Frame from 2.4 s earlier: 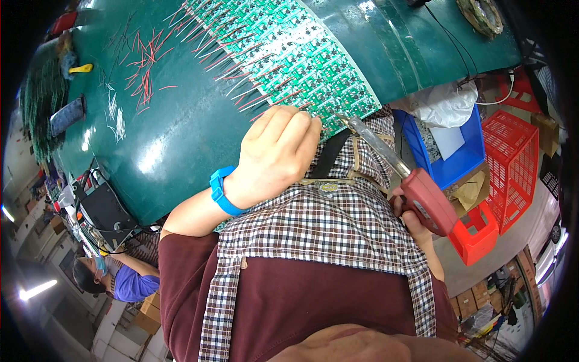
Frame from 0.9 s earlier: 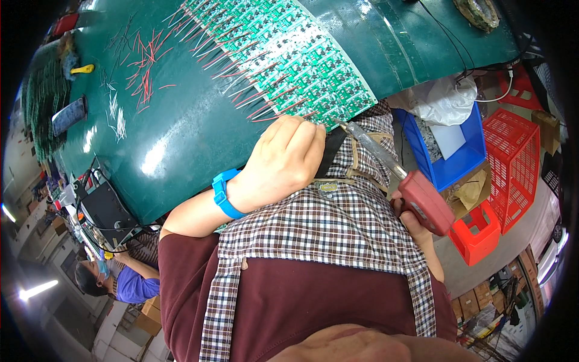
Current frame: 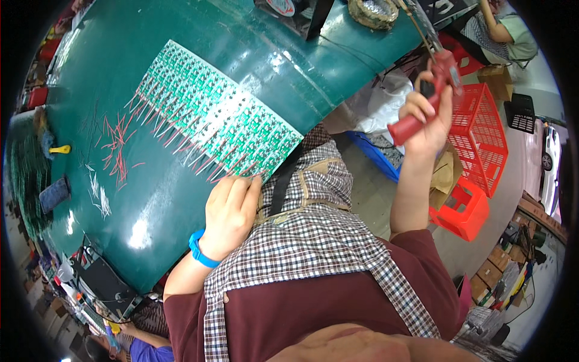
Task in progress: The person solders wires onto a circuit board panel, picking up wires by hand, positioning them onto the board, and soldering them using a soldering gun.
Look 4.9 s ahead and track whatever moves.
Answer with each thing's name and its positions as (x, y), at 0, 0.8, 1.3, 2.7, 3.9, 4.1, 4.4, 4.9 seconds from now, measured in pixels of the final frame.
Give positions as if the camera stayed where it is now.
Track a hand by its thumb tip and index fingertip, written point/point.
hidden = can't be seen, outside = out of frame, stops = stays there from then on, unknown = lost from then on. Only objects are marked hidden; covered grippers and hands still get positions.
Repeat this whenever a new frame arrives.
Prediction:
red soldering gun: (442, 80) (462, 87) (476, 91) (474, 96) (481, 97) (477, 90) (478, 93) (477, 96)
bunch of red wires: (118, 148) (118, 148) (118, 148) (122, 165) (131, 155) (131, 159) (133, 156) (127, 154)
left hand: (249, 195)/(258, 178) (90, 135)/(90, 132) (98, 142)/(97, 142) (102, 171)/(97, 160) (132, 162)/(131, 151) (128, 173)/(124, 151) (133, 161)/(120, 151) (126, 160)/(123, 156)
right hand: (452, 92)/(436, 68) (473, 97)/(458, 70) (486, 106)/(471, 78) stops

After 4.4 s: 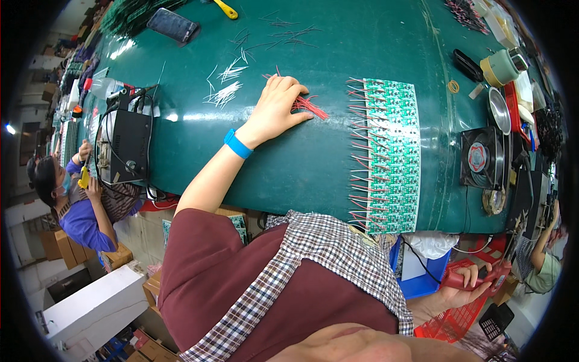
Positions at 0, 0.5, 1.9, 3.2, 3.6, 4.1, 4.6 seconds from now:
red soldering gun: (490, 275) (489, 276) (486, 280) (488, 274) (494, 279) (436, 143) (444, 147)
bunch of red wires: (306, 105) (300, 97) (292, 106) stops
small bunch of white wires: (225, 93) (225, 93) (224, 83) (225, 83) (240, 84) (376, 160) (405, 154)
left hand: (303, 109)/(306, 92) (299, 100)/(301, 96) (219, 82)/(218, 76) (225, 82)/(221, 72) (239, 79)/(243, 72) (371, 158)/(375, 162) (402, 157)/(407, 153)
right hand: (488, 283)/(492, 266) (487, 284)/(492, 266) (480, 289)/(483, 271) (484, 283)/(486, 266) (474, 292)/(496, 259) (428, 163)/(444, 123) (423, 166)/(449, 125)

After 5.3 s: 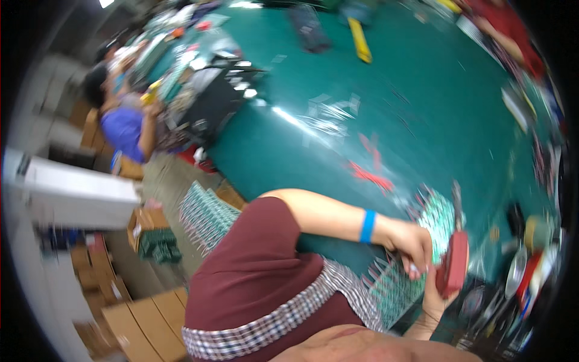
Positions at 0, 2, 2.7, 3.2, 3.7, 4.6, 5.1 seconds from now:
red soldering gun: (455, 257) (470, 257) (472, 276) (465, 277) (462, 273) (465, 277) (459, 281)
small bunch of white wires: (415, 269) (423, 251) (442, 200) hidden hidden hidden hidden
left hand: (422, 270)/(423, 271) (426, 253)/(423, 257) (438, 198)/(442, 200) (425, 207)/(439, 207) (427, 208)/(435, 206) (426, 208)/(433, 206) (423, 213)/(435, 213)
right hand: (431, 266)/(459, 246) (449, 264)/(469, 245) (450, 278)/(470, 264) (448, 281)/(458, 267) (449, 278)/(456, 264) (450, 281)/(460, 267) (445, 286)/(450, 274)

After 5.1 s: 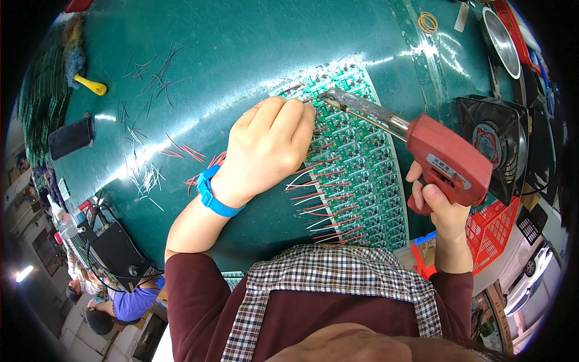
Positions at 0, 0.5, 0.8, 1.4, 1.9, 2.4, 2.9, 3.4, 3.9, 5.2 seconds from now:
red soldering gun: (443, 156) (440, 156) (448, 157) (451, 169) (444, 172) (440, 175) (458, 188) (441, 189) (444, 191) (436, 203)
left hand: (296, 126)/(310, 107) (295, 127)/(309, 106) (295, 126)/(309, 104) (303, 138)/(318, 117) (306, 133)/(310, 124) (304, 140)/(306, 132) (301, 136)/(305, 127) (309, 154)/(319, 137) (310, 155)/(324, 131) (315, 164)/(330, 147)
right hand: (424, 187)/(421, 152) (418, 188)/(418, 162) (428, 186)/(426, 151) (429, 199)/(427, 161) (423, 205)/(421, 172) (419, 206)/(419, 169) (438, 217)/(434, 174) (420, 219)/(419, 188) (420, 220)/(421, 187) (419, 230)/(419, 197)

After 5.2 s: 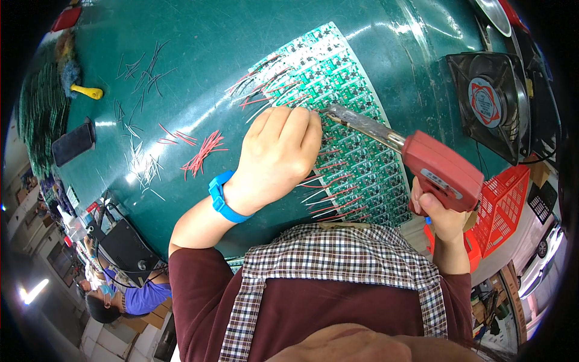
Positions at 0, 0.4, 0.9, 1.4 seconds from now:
red soldering gun: (438, 167) (462, 174) (517, 191) (439, 192)
left hand: (304, 135)/(316, 116) (306, 136)/(319, 116) (273, 119)/(284, 105) (294, 138)/(311, 120)
right hand: (421, 197)/(419, 163) (441, 202)/(437, 161) (500, 186)/(507, 179) (413, 215)/(420, 173)

